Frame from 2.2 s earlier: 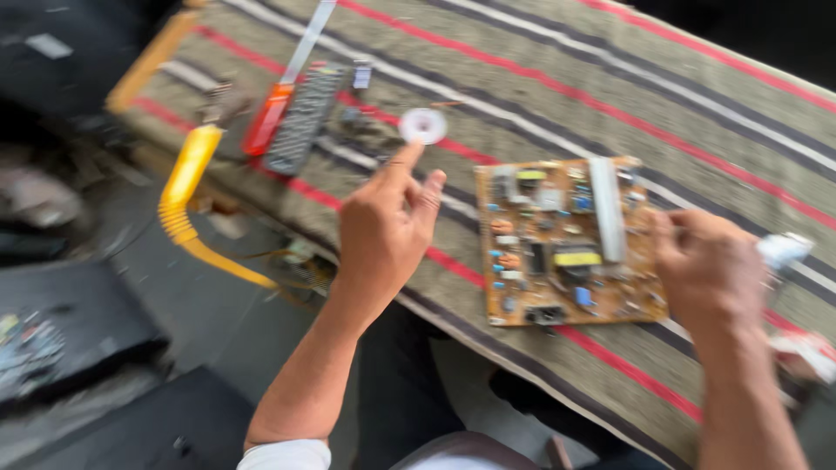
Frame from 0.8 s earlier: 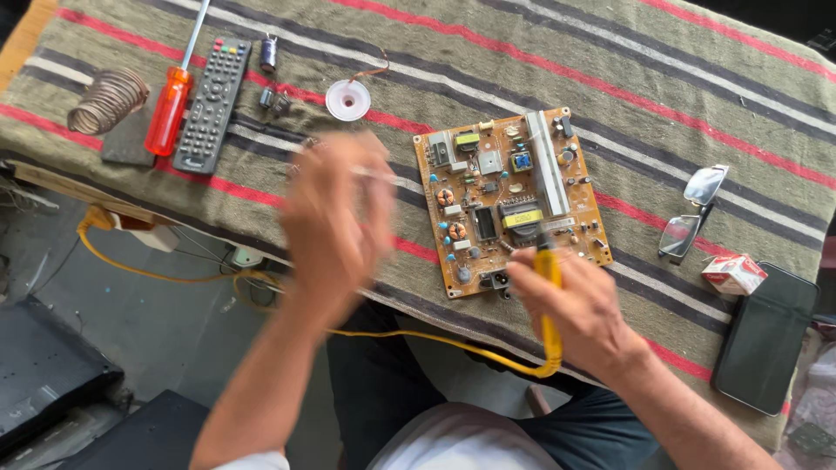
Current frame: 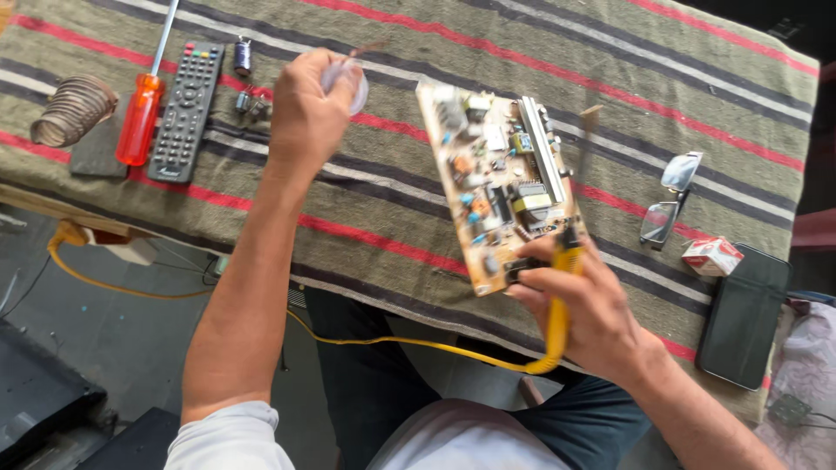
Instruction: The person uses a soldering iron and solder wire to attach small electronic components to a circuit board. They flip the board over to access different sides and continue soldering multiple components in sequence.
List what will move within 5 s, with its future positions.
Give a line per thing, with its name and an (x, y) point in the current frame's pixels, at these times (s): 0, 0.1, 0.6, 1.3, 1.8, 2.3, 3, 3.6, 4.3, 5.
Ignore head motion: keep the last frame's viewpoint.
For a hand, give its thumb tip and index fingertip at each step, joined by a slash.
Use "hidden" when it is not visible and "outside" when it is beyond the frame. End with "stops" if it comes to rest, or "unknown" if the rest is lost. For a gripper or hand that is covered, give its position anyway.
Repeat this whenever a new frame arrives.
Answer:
circuit board: (500, 187) (511, 161) (517, 179) (488, 206) stops
yellow soldering iron: (567, 261) (619, 251) (646, 256) (659, 269) (712, 324) (654, 350) (629, 346) (644, 316) (645, 303) (649, 301)
white spool of copper solder wick: (347, 86) (364, 73) (474, 95) hidden hidden hidden hidden hidden hidden hidden
left hand: (356, 68)/(351, 77) (360, 31)/(371, 56) (490, 64)/(494, 78) (514, 212)/(525, 195) (535, 249)/(526, 243) (535, 243)/(523, 249) (536, 246)/(525, 247) (536, 254)/(524, 255) stops
right hand: (515, 298)/(532, 270) (545, 297)/(593, 268) (570, 282)/(618, 271) (594, 300)/(626, 274) (697, 364)/(715, 340) (642, 377)/(657, 350) (618, 375)/(628, 349) (649, 375)/(631, 337) (663, 366)/(643, 328) (678, 373)/(662, 332)

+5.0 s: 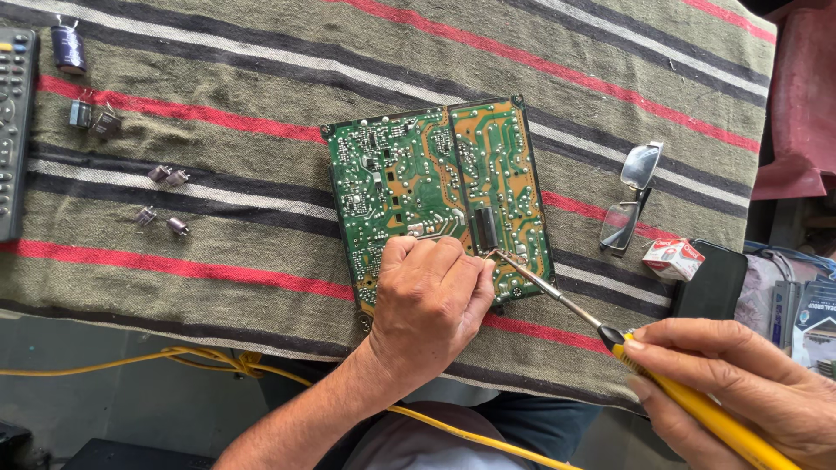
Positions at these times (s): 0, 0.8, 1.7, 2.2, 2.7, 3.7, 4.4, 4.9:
yellow soldering iron: (630, 351) (630, 352) (623, 348) (639, 327) (627, 323) (622, 341) (627, 344) (623, 337)
right hand: (648, 387)/(633, 349) (646, 383)/(633, 350) (646, 390)/(626, 352) (659, 355)/(644, 316) (664, 364)/(622, 326) (636, 367)/(625, 331) (646, 367)/(636, 333) (637, 359)/(627, 325)

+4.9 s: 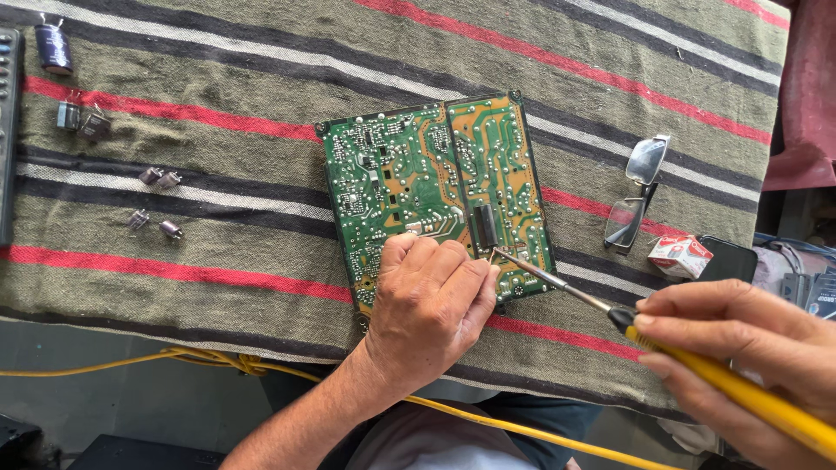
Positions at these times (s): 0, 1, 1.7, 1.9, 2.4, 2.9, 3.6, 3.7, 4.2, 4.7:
yellow soldering iron: (641, 333) (631, 348) (639, 360) (635, 355) (639, 338) (632, 321) (630, 309) (633, 309) (641, 317) (632, 331)
right hand: (656, 356)/(646, 321) (653, 384)/(634, 343) (656, 388)/(646, 353) (652, 386)/(639, 348) (659, 373)/(639, 335) (657, 357)/(618, 323) (629, 333)/(614, 304) (640, 334)/(623, 299) (648, 341)/(623, 285) (636, 354)/(619, 299)

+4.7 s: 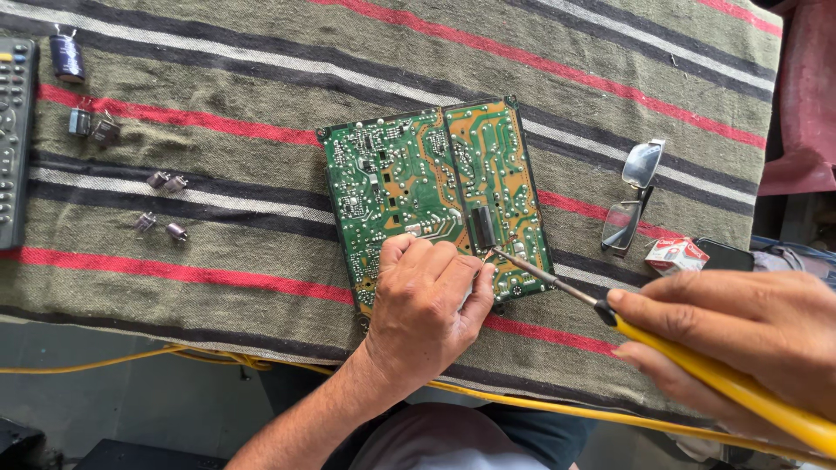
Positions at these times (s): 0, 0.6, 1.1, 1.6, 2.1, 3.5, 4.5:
yellow soldering iron: (626, 325) (641, 349) (646, 344) (649, 353) (641, 341) (626, 282) (632, 289)
left hand: (489, 272)/(476, 276) (489, 277)/(473, 285) (488, 273)/(471, 285) (488, 274)/(479, 276) (489, 274)/(481, 276) (497, 277)/(475, 289) (500, 284)/(493, 279)
right hand: (630, 348)/(613, 293) (667, 375)/(632, 331) (664, 360)/(638, 314) (666, 370)/(644, 323) (658, 359)/(636, 312) (633, 303)/(613, 262) (627, 298)/(626, 269)

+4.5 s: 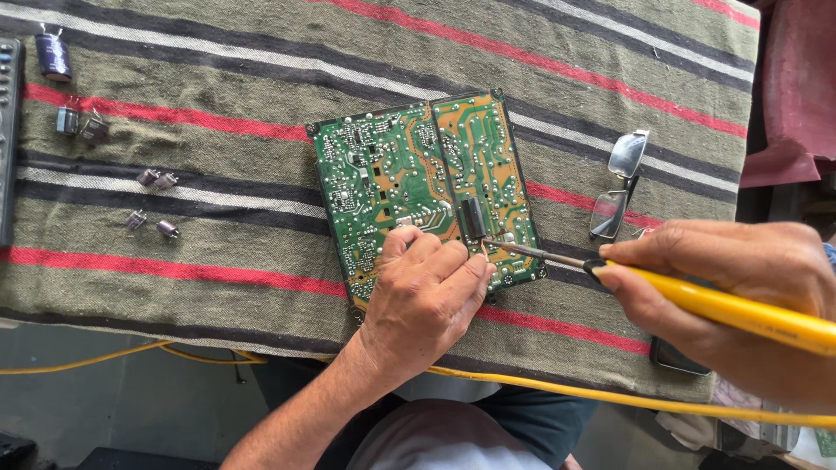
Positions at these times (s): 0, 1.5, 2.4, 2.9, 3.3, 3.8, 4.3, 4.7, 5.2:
yellow soldering iron: (618, 275) (621, 330) (615, 342) (602, 316) (611, 290) (657, 273) (586, 218) (581, 224) (508, 227)
white spool of copper solder wick: hidden hidden (440, 289) (430, 285) (332, 284) (310, 275) (289, 266) stops
small dark brown capacitor: (94, 129) (94, 129) (94, 129) (94, 129) (94, 129) (94, 129) (94, 129) (103, 114) (443, 255)
left hand: (491, 275)/(483, 269) (481, 264)/(469, 270) (461, 258)/(446, 275) (456, 250)/(439, 267) (366, 243)/(360, 252) (343, 228)/(332, 218) (85, 104)/(78, 90) (138, 102)/(119, 92) (445, 267)/(456, 246)
right hand: (613, 284)/(611, 256) (626, 325)/(624, 305) (619, 349)/(621, 316) (592, 336)/(589, 292) (609, 302)/(605, 272) (610, 249)/(612, 223) (559, 230)/(562, 211) (549, 235)/(550, 218) (469, 261)/(475, 240)

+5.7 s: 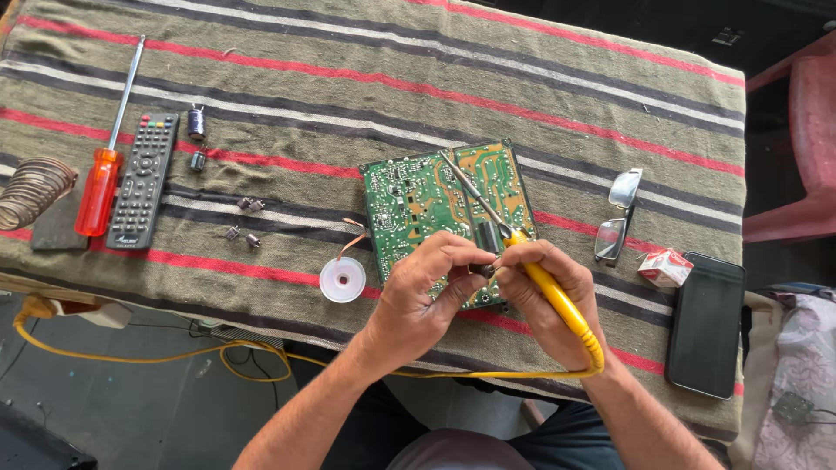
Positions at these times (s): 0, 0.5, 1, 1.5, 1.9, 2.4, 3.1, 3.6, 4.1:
yellow soldering iron: (521, 248) (569, 171) (559, 185) (548, 193) (547, 195) (544, 197) (535, 207) stops
small dark brown capacitor: (481, 270) (510, 174) (512, 179) (509, 188) (506, 194) (502, 196) (495, 208) (494, 205) (491, 195)
left hand: (484, 283)/(492, 259) (500, 182)/(512, 176) (501, 184)/(518, 175) (502, 187)/(517, 186) (498, 189)/(509, 200) (495, 189)/(505, 201) (491, 193)/(494, 209) (490, 190)/(495, 207) (483, 183)/(498, 192)
right hand: (500, 279)/(502, 267) (538, 182)/(535, 172) (525, 193)/(528, 176) (519, 203)/(521, 187) (517, 209)/(518, 190) (514, 214)/(515, 190) (511, 230)/(511, 206) (509, 221)/(512, 201) (519, 205)/(523, 189)

